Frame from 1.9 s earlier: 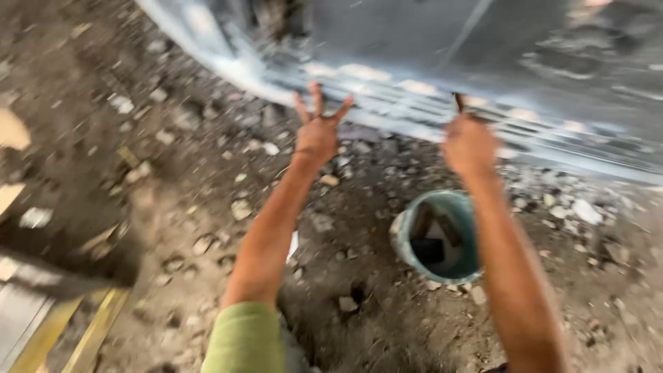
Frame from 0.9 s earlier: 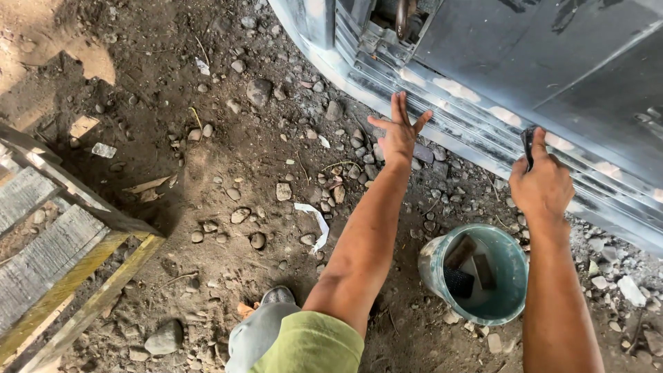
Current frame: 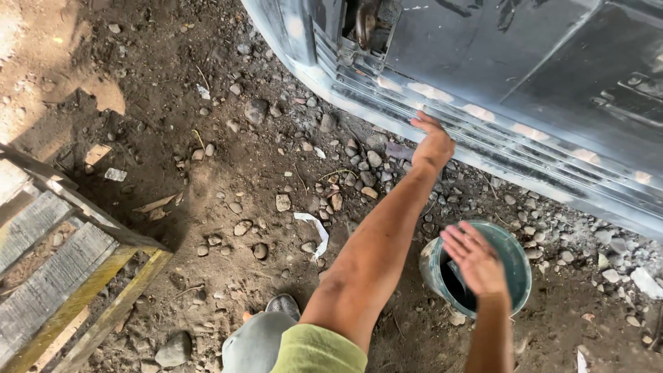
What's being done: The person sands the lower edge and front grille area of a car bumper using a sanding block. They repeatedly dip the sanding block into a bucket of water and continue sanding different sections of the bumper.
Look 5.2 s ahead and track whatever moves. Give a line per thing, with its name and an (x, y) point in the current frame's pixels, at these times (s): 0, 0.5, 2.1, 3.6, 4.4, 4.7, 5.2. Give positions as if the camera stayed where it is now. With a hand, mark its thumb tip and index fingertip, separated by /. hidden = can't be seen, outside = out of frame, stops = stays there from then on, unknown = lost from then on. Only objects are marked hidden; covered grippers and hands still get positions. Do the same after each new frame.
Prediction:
dark sanding block with sandpaper: (456, 275) (456, 275) hidden hidden (470, 282) (485, 288) (506, 174)
left hand: (433, 145)/(432, 123) (453, 147)/(462, 119) unknown
right hand: (464, 244)/(459, 222) (370, 236)/(332, 230) (529, 232)/(447, 192) (605, 222)/(509, 174) (461, 287)/(476, 268) (475, 272)/(490, 274) (516, 143)/(511, 145)

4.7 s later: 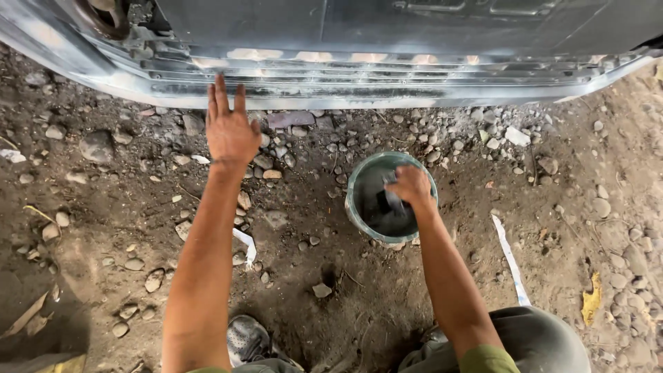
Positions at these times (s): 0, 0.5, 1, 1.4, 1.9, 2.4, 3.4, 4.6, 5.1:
dark sanding block with sandpaper: (393, 193) (359, 87) (328, 73) (342, 95) (307, 71) (278, 64) (280, 77) (276, 66) (306, 75)
left hand: (252, 115)/(239, 84) (246, 124)/(243, 75) (256, 127)/(246, 77) (255, 125)/(246, 72) (238, 122)/(252, 75) (248, 118)/(249, 71) (221, 48)/(210, 46) (218, 76)/(209, 65) (226, 89)/(206, 57)
right hand: (379, 185)/(391, 180) (354, 51)/(351, 55) (333, 42)/(333, 50) (333, 53)/(336, 62) (291, 35)/(295, 44) (286, 33)/(289, 47) (283, 36)/(295, 58) (290, 33)/(288, 50) (294, 39)/(296, 57)

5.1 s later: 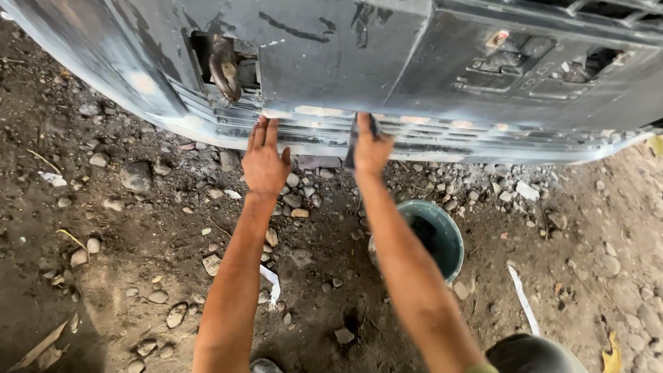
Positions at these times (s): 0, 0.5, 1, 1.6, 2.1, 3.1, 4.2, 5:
dark sanding block with sandpaper: (357, 139) (387, 168) (368, 144) (414, 241) (508, 165) (465, 160) (513, 165) (556, 158)
left hand: (282, 145)/(269, 118) (279, 146)/(277, 119) (267, 155)/(281, 118) (271, 150)/(272, 118) (325, 167)/(302, 126) (377, 189)/(374, 144) (375, 193)/(380, 147) (376, 191)/(379, 146)
right hand: (352, 109)/(348, 123) (386, 144)/(386, 150) (376, 125)/(378, 135) (400, 262)/(416, 239) (493, 177)/(489, 164) (481, 177)/(474, 149) (505, 176)/(508, 153) (541, 178)/(534, 164)

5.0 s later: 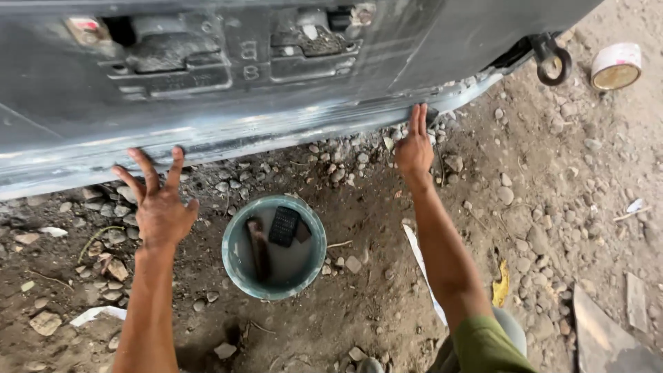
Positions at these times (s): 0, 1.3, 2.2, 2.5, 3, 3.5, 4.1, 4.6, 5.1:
dark sanding block with sandpaper: (426, 117) (435, 119) (384, 132) (427, 122) (374, 137) (388, 129) (442, 103) (411, 114) (389, 110)
left hand: (193, 204)/(176, 148) (194, 202)/(172, 146) (198, 208)/(180, 152) (197, 207)/(182, 150) (199, 205)/(184, 148) (197, 202)/(181, 148) (205, 206)/(189, 152) stops
right hand: (411, 143)/(405, 126) (418, 138)/(432, 103) (393, 139)/(398, 124) (415, 151)/(405, 140) (391, 153)/(387, 119) (385, 150)/(391, 107) (435, 126)/(443, 88) (410, 136)/(414, 97) (392, 132)/(401, 91)

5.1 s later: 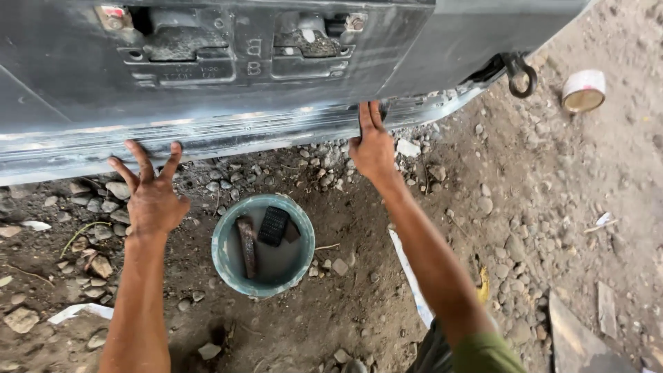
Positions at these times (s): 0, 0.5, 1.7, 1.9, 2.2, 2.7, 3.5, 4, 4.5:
dark sanding block with sandpaper: (370, 116) (388, 111) (314, 124) (335, 121) (341, 117) (329, 121) (275, 209) (297, 186) (332, 126)
left hand: (181, 203)/(175, 144) (174, 202)/(172, 142) (176, 201)/(174, 141) (171, 201)/(175, 141) (166, 199)/(174, 142) (166, 201)/(174, 142) (159, 197)/(176, 140) (163, 201)/(177, 141) (164, 198)/(181, 142)
right hand: (372, 137)/(381, 99) (381, 136)/(387, 96) (320, 134)/(320, 102) (332, 133)/(332, 105) (332, 126)/(330, 100) (320, 132)/(327, 112) (280, 220)/(276, 194) (307, 197)/(296, 178) (322, 134)/(323, 110)

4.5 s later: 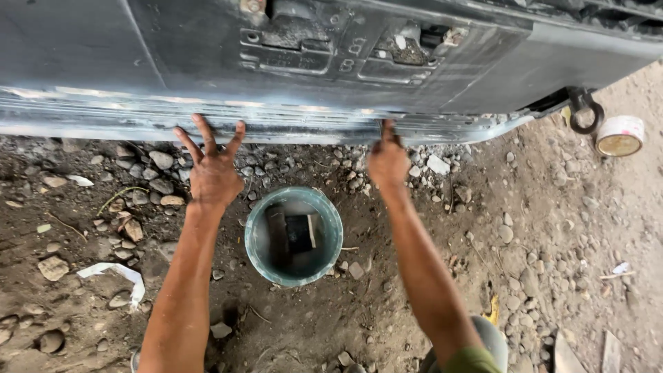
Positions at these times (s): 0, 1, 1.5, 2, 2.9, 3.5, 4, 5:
dark sanding block with sandpaper: (384, 132) (398, 131) (366, 129) (389, 126) (357, 128) (331, 123) (339, 121) (325, 125)
left hand: (214, 176)/(240, 123) (216, 177)/(241, 123) (233, 182)/(245, 126) (229, 184)/(245, 127) (227, 185)/(246, 124) (223, 179)/(247, 123) (220, 183)/(244, 124) (227, 180)/(247, 126)
right hand: (372, 138)/(379, 114) (387, 138)/(394, 109) (369, 138)/(372, 120) (384, 138)/(385, 109) (362, 148)/(366, 112) (337, 138)/(341, 105) (343, 137)/(349, 106) (337, 139)/(345, 105)

